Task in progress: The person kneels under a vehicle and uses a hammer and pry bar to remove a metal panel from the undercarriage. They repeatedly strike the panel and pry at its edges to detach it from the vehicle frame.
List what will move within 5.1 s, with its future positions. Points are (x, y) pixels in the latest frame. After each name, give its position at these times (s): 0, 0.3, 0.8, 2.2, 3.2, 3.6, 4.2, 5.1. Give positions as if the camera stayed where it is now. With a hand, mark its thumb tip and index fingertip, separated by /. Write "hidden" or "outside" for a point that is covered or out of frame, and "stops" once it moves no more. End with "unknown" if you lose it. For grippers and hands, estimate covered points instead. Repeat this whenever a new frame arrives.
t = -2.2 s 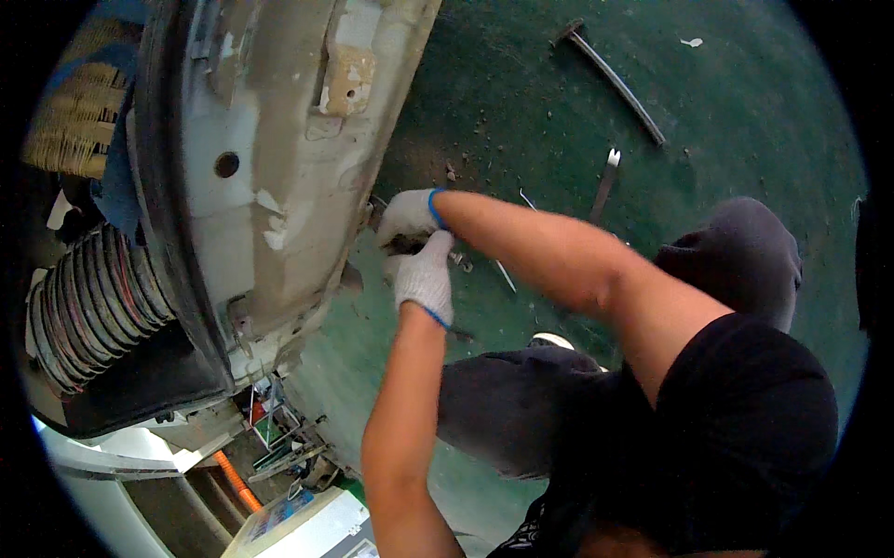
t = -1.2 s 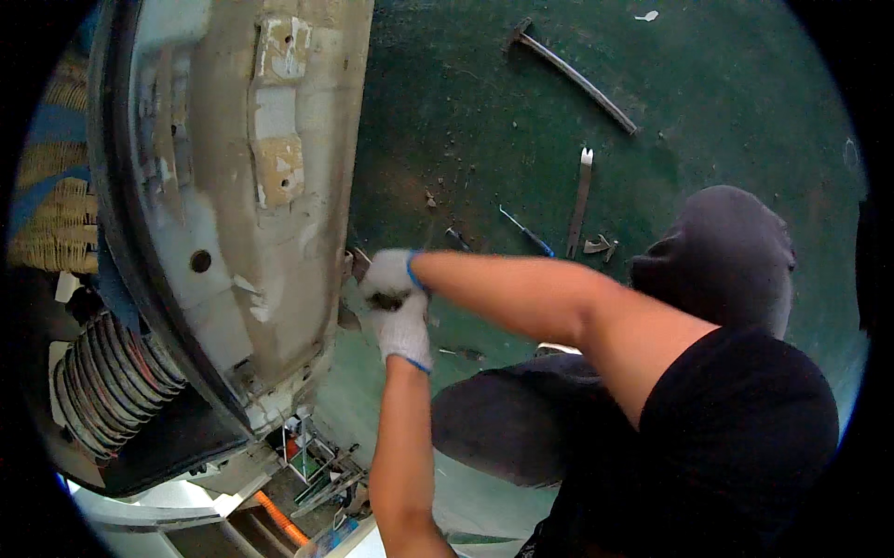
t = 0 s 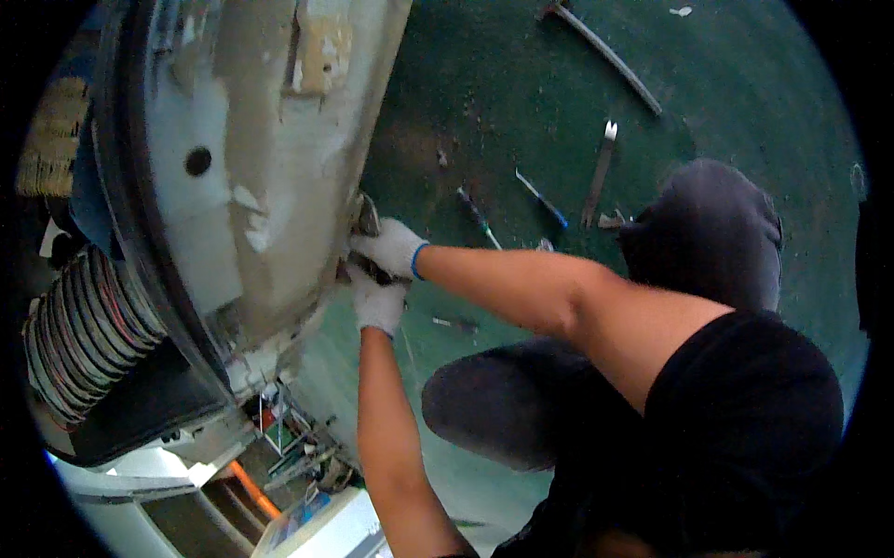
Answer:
metal locking pliers: (374, 262) (394, 248) (398, 242) (379, 267) (379, 266) (403, 222) (400, 241) (396, 241)
left hand: (407, 269)/(361, 245) (420, 245)/(393, 240) (425, 221)/(411, 231) (421, 282)/(403, 275) (421, 269)/(398, 265) (441, 219)/(422, 230) (438, 227)/(426, 231) (436, 234)/(411, 234)
right hand: (352, 242)/(353, 237) (374, 250)/(383, 249) (377, 249)/(383, 248) (357, 257)/(366, 260) (356, 254)/(364, 259) (372, 248)/(377, 247) (373, 246)/(379, 245) (364, 244)/(377, 248)

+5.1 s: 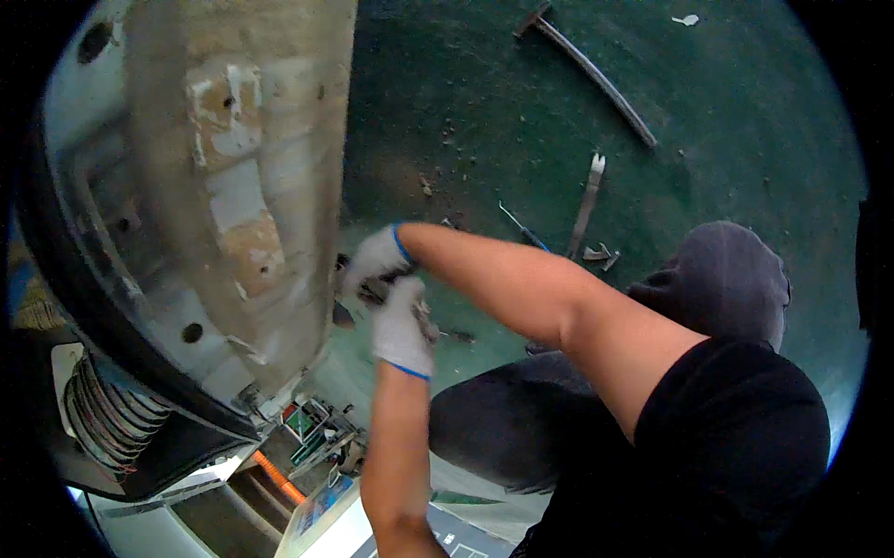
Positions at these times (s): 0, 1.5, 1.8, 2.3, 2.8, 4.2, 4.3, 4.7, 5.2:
metal locking pliers: (383, 290) (384, 295) (387, 288) (385, 302) (365, 311) (364, 308) (365, 303) (383, 303) (387, 289)
left hand: (418, 286)/(398, 278) (408, 288)/(402, 291) (411, 270)/(413, 270) (420, 295)/(403, 290) (395, 318)/(376, 301) (357, 308)/(366, 293) (374, 304)/(368, 291) (403, 285)/(398, 285) (408, 261)/(406, 260)
right hand: (353, 297)/(366, 297) (358, 297)/(365, 291) (370, 297)/(371, 289) (364, 311)/(372, 300) (339, 301)/(346, 296) (346, 300)/(347, 287) (350, 303)/(352, 296) (368, 307)/(369, 304) (358, 299)/(365, 292)

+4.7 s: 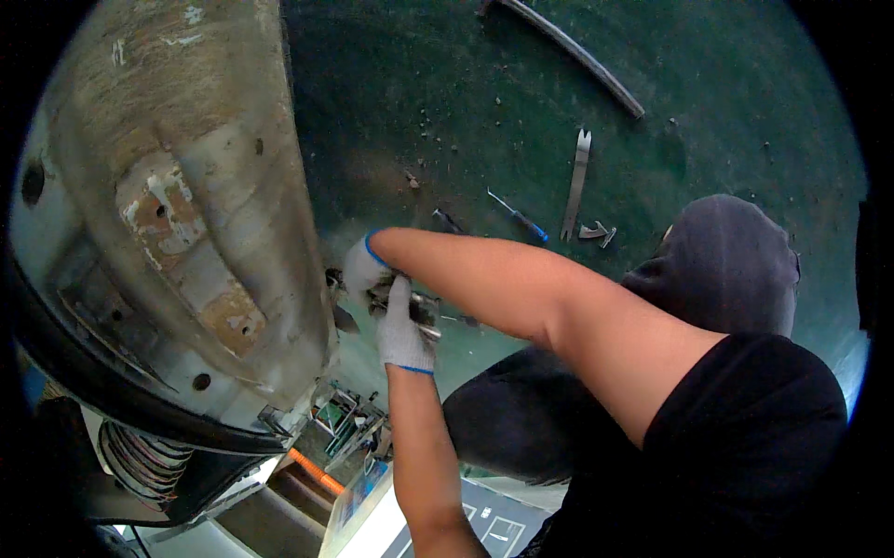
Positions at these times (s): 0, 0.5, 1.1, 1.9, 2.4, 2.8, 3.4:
left hand: (401, 282)/(398, 280) (404, 257)/(402, 255) (396, 304)/(391, 289) (401, 270)/(395, 272) (404, 263)/(400, 259) (411, 265)/(414, 263) (424, 309)/(394, 290)
right hand: (372, 303)/(373, 298) (361, 297)/(368, 287) (340, 294)/(354, 287) (365, 294)/(365, 284) (361, 303)/(365, 294) (367, 303)/(371, 292) (349, 284)/(359, 282)

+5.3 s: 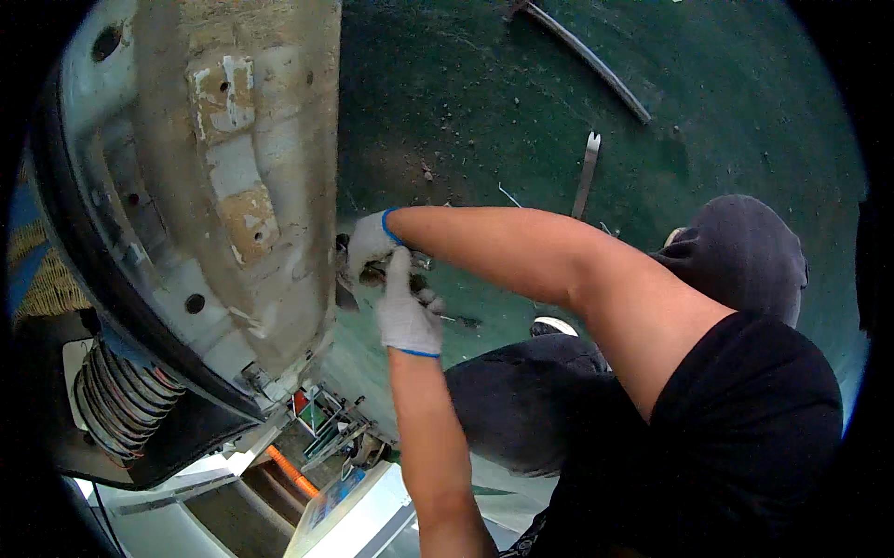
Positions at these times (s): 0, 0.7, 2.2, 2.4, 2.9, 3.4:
metal locking pliers: (384, 273) (390, 283) (381, 294) (390, 277) (380, 300) (397, 284)
left hand: (398, 253)/(408, 265) (415, 272)/(417, 278) (417, 298)/(399, 292) (414, 254)/(416, 263) (416, 310)/(388, 293) (431, 281)/(424, 282)
right hand: (363, 284)/(366, 275) (369, 290)/(372, 287) (368, 299)/(372, 291) (381, 288)/(385, 281) (357, 289)/(367, 287) (378, 296)/(389, 285)

